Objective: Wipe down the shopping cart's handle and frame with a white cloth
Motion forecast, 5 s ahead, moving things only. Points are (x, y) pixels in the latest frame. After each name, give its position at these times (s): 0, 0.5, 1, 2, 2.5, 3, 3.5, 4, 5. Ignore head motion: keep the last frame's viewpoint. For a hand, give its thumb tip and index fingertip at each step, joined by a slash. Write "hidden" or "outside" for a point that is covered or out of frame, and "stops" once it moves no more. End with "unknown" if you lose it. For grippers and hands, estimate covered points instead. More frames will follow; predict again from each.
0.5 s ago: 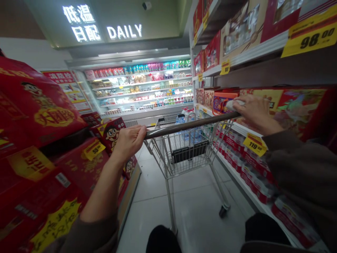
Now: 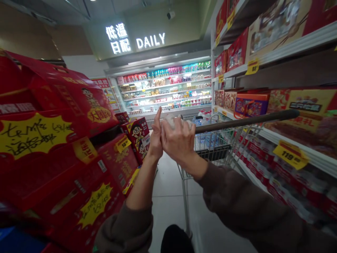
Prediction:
white cloth: (171, 124) (203, 129) (195, 134) (259, 123) (215, 129) (289, 112) (231, 123) (246, 126) (249, 126)
metal wire shopping cart: (206, 148) (205, 151) (209, 149) (211, 148) (212, 147) (212, 143) (214, 150) (219, 153) (217, 154)
left hand: (151, 125)/(161, 109) (171, 124)/(176, 132) (181, 124)/(183, 132) unknown
right hand: (168, 129)/(168, 122) (206, 142)/(195, 136) (190, 147)/(184, 143) (259, 125)/(252, 115) (222, 133)/(212, 122) (287, 120)/(280, 110) (233, 131)/(228, 119) (244, 133)/(241, 118) (244, 130)/(248, 116)

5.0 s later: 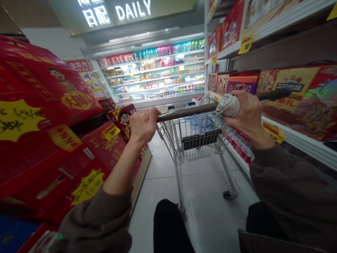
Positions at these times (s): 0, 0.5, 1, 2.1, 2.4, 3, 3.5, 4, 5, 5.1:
white cloth: (229, 106) (224, 113) (224, 112) (181, 132) (188, 130) (193, 128) (199, 129) (195, 130) (175, 135) (180, 134)
metal wire shopping cart: (196, 135) (195, 137) (195, 138) (193, 139) (193, 140) (193, 139) (191, 140) (191, 141) (193, 138) (193, 138)
left hand: (155, 109)/(161, 117) (154, 136)/(143, 123) (182, 145)/(180, 137) (171, 143)/(170, 129) (172, 143)/(170, 129) (172, 144)/(169, 129) stops
right hand: (224, 111)/(229, 96) (220, 119)/(224, 99) (216, 118)/(226, 103) (186, 134)/(180, 126) (190, 135)/(187, 124) (192, 133)/(195, 123) (190, 131)/(206, 121) (190, 133)/(191, 124) (182, 136)/(178, 128) (185, 136)/(179, 128)

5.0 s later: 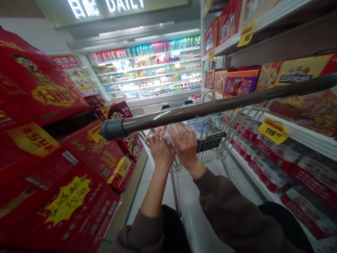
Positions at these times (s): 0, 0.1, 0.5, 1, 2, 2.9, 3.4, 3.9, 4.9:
white cloth: (172, 134) (178, 133) (192, 129) (209, 123) (238, 125) (229, 125) (220, 127) (210, 135) (191, 138)
metal wire shopping cart: (194, 137) (194, 136) (194, 135) (202, 132) (207, 130) (200, 135) (198, 134) (193, 135) (183, 135)
left hand: (167, 144)/(165, 128) (166, 144)/(164, 128) (179, 141)/(179, 125) (200, 126)/(198, 119) (209, 116)/(212, 111) (204, 123)/(206, 116) (200, 123)/(206, 116) (184, 126)/(193, 116) (163, 146)/(170, 133)
right hand: (181, 135)/(176, 125) (185, 134)/(178, 125) (200, 130)/(193, 121) (216, 124)/(213, 114) (238, 129)/(237, 118) (225, 135)/(217, 130) (218, 137)/(210, 133) (210, 140)/(202, 137) (188, 145)/(181, 142)

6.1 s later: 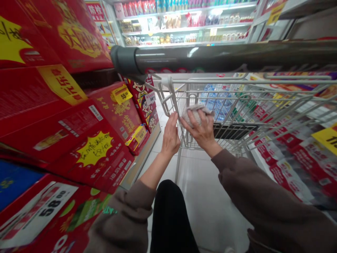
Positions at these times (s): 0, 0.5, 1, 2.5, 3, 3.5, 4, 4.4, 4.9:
white cloth: (196, 115) (198, 126) (199, 133) (238, 127) (249, 123) (262, 128) (267, 129) (262, 129) (250, 130)
metal wire shopping cart: (219, 116) (221, 117) (218, 115) (227, 115) (231, 112) (236, 111) (238, 110) (232, 110) (229, 109)
left hand: (177, 129)/(177, 114) (180, 127)/(177, 113) (184, 125)/(178, 112) (212, 133)/(220, 122) (227, 133)/(235, 122) (236, 131)/(239, 119) (242, 135)/(244, 124) (237, 137)/(239, 127) (233, 139)/(234, 130)
right hand: (189, 127)/(181, 119) (188, 136)/(181, 130) (191, 140)/(185, 136) (229, 138)/(223, 131) (241, 135)/(236, 129) (257, 135)/(251, 131) (263, 137)/(257, 132) (257, 138)/(251, 133) (245, 139)/(240, 134)

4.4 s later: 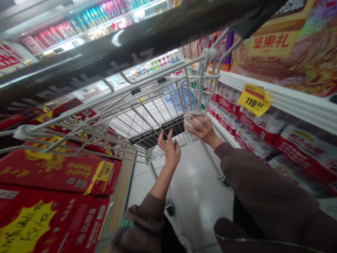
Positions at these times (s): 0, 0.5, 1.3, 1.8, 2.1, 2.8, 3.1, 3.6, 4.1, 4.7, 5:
white cloth: (193, 121) (187, 126) (170, 135) (156, 137) (158, 145) (173, 113) (196, 109) (202, 115) (200, 110) (198, 113) (186, 93)
metal wire shopping cart: (157, 118) (156, 117) (157, 117) (156, 119) (153, 120) (145, 123) (146, 121) (153, 116) (156, 115) (150, 117) (149, 120)
left hand: (175, 141)/(172, 130) (174, 142)/(171, 133) (156, 152)/(155, 141) (145, 156)/(143, 145) (135, 161)/(132, 149) (139, 146)/(135, 135) (165, 130)/(166, 118) (191, 117)/(197, 104) (191, 115)/(190, 102) (178, 120)/(180, 105) (166, 123)/(168, 107)
right hand: (194, 132)/(185, 129) (187, 136)/(179, 134) (172, 144)/(164, 143) (157, 148)/(148, 147) (155, 153)/(150, 153) (173, 125)/(164, 124) (194, 119)/(186, 117) (202, 125)/(197, 123) (197, 121)/(191, 118) (196, 122)/(190, 119) (185, 111)/(177, 104)

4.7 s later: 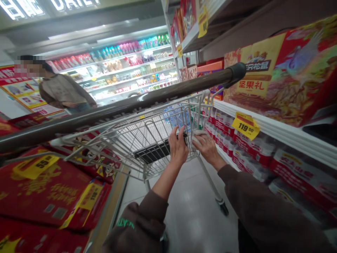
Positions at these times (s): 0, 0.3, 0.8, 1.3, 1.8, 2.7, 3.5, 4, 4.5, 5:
white cloth: (199, 135) (190, 118) (155, 131) (118, 138) (72, 160) (132, 154) (144, 171) (128, 201) (123, 241) (160, 198)
metal wire shopping cart: (157, 137) (156, 141) (151, 144) (141, 151) (133, 159) (123, 178) (165, 151) (143, 176) (138, 180) (130, 175)
left hand: (181, 140)/(184, 128) (171, 143)/(173, 129) (135, 156)/(134, 140) (60, 157)/(15, 160) outside/(24, 144) (2, 200)/(5, 149) (85, 153)/(108, 131) (104, 163)/(114, 138) (116, 164)/(134, 147) (122, 163)/(135, 150)
right hand: (198, 143)/(192, 140) (189, 133)/(182, 127) (163, 142)/(148, 134) (129, 140)/(111, 135) (74, 157)/(66, 157) (129, 173)/(121, 171) (154, 176)/(142, 175) (135, 207)/(126, 209) (133, 233)/outside (155, 218)/(182, 166)

